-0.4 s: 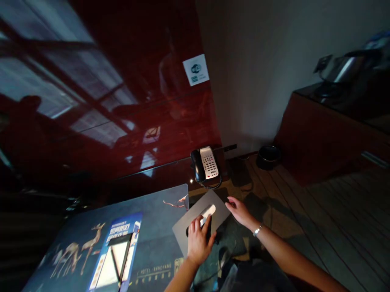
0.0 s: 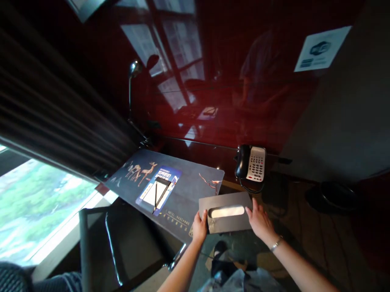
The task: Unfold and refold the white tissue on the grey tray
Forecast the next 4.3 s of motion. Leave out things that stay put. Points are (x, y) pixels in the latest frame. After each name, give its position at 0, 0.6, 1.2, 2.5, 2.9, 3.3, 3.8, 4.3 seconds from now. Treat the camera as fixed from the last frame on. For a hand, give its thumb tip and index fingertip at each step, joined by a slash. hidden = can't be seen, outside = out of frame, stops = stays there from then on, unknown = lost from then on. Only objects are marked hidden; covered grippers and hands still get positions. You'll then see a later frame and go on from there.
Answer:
white tissue: (227, 212) (221, 214) (224, 211) (225, 207) (221, 207) (221, 206) (223, 206) (215, 200)
left hand: (204, 210)/(204, 211) (205, 213)/(201, 210) (217, 212)/(216, 207) (213, 206)/(220, 200) (210, 202)/(217, 198) (214, 215)/(211, 202) (218, 204)/(218, 202) (216, 214)/(215, 205)
right hand: (247, 208)/(249, 199) (228, 211)/(224, 215) (228, 204)/(227, 207) (227, 197)/(224, 193) (228, 211)/(228, 213) (230, 196)/(228, 200) (228, 205)/(226, 194) (222, 205)/(222, 196)

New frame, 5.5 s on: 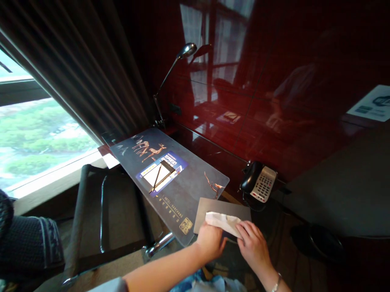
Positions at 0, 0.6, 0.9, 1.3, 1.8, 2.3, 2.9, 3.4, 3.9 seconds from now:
white tissue: (224, 222) (229, 223) (230, 219) (221, 221) (221, 213) (220, 213) (222, 215) (225, 217) (227, 216)
left hand: (225, 238)/(224, 230) (211, 206)/(213, 206) (212, 204)/(213, 204) (210, 198)/(215, 198) (215, 198)/(211, 192) (217, 200)/(214, 201) (251, 241)/(237, 220) (214, 214)/(213, 214) (226, 218)/(222, 219)
right hand: (242, 235)/(236, 226) (246, 238)/(244, 226) (245, 219)/(238, 215) (230, 234)/(225, 229) (207, 235)/(210, 219) (224, 211)/(224, 208) (233, 212)/(225, 206) (230, 214)/(229, 214) (230, 220)/(228, 216)

